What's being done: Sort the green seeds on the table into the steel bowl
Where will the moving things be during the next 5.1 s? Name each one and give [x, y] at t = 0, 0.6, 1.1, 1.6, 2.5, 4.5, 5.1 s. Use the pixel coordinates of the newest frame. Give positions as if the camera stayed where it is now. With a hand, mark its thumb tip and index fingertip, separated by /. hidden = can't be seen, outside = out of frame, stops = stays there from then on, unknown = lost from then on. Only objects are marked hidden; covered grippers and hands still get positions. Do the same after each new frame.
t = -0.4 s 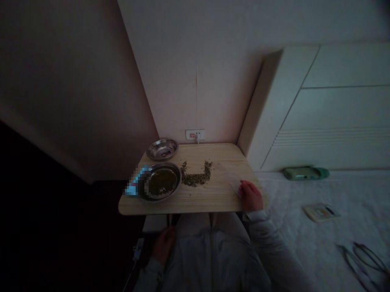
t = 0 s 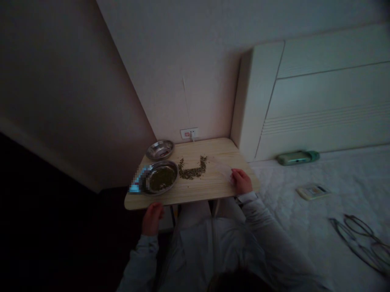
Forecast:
large steel bowl with green seeds: [160, 177] [160, 178] [160, 178] [159, 177] [158, 178] [160, 182] [195, 244]
translucent plastic scraper: [224, 170] [226, 172] [225, 173] [225, 172] [226, 170] [220, 169] [209, 167]
left hand: [162, 204]/[159, 205] [148, 192]/[145, 191] [153, 192]/[154, 190] [155, 192]/[154, 190] [155, 193]/[154, 190] [155, 197]/[153, 187] [174, 232]/[174, 233]

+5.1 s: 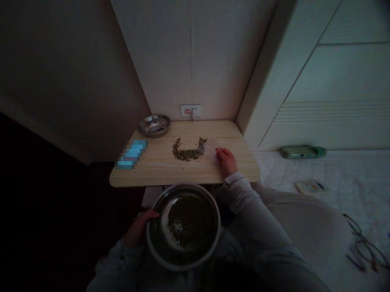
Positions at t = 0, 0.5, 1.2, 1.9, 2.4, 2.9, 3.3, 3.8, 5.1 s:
large steel bowl with green seeds: [183, 226] [195, 207] [187, 198] [187, 198] [189, 199] [189, 199] [190, 199] [190, 199] [189, 207]
translucent plastic scraper: [208, 150] [208, 152] [188, 167] [187, 175] [195, 154] [204, 150] [203, 150] [199, 153] [198, 156]
left hand: [162, 214]/[162, 215] [179, 214]/[182, 200] [176, 205]/[174, 193] [174, 204]/[172, 192] [176, 204]/[174, 192] [176, 203]/[175, 192] [177, 203]/[174, 191] [177, 203]/[176, 192] [172, 209]/[171, 211]
right hand: [217, 150]/[216, 152] [216, 150]/[215, 151] [196, 161]/[194, 162] [194, 167]/[193, 169] [202, 151]/[203, 151] [212, 151]/[209, 147] [211, 152]/[207, 148] [208, 154]/[205, 150] [207, 155]/[203, 151]

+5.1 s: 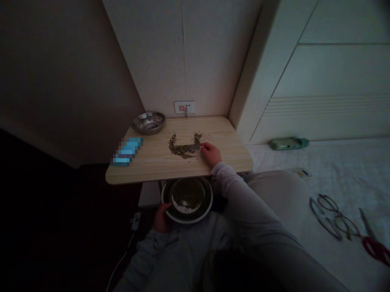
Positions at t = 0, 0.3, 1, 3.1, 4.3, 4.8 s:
translucent plastic scraper: [194, 151] [194, 150] [203, 152] [200, 159] [200, 157] [200, 155]
right hand: [203, 149]/[198, 146] [203, 149]/[198, 146] [211, 151]/[207, 148] [211, 156]/[206, 154] [210, 157]/[205, 153] [209, 152]/[205, 149]

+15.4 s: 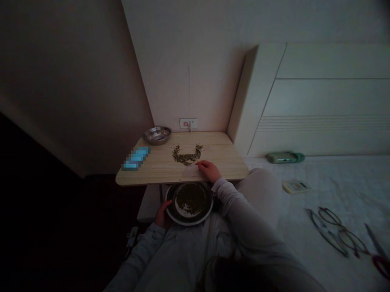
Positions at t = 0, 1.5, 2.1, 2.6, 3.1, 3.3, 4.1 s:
translucent plastic scraper: [191, 171] [197, 159] [194, 164] [194, 164] [195, 167] stops
right hand: [200, 167]/[195, 166] [204, 161]/[201, 156] [204, 162]/[200, 159] [204, 163]/[200, 160] [204, 164]/[200, 162] stops

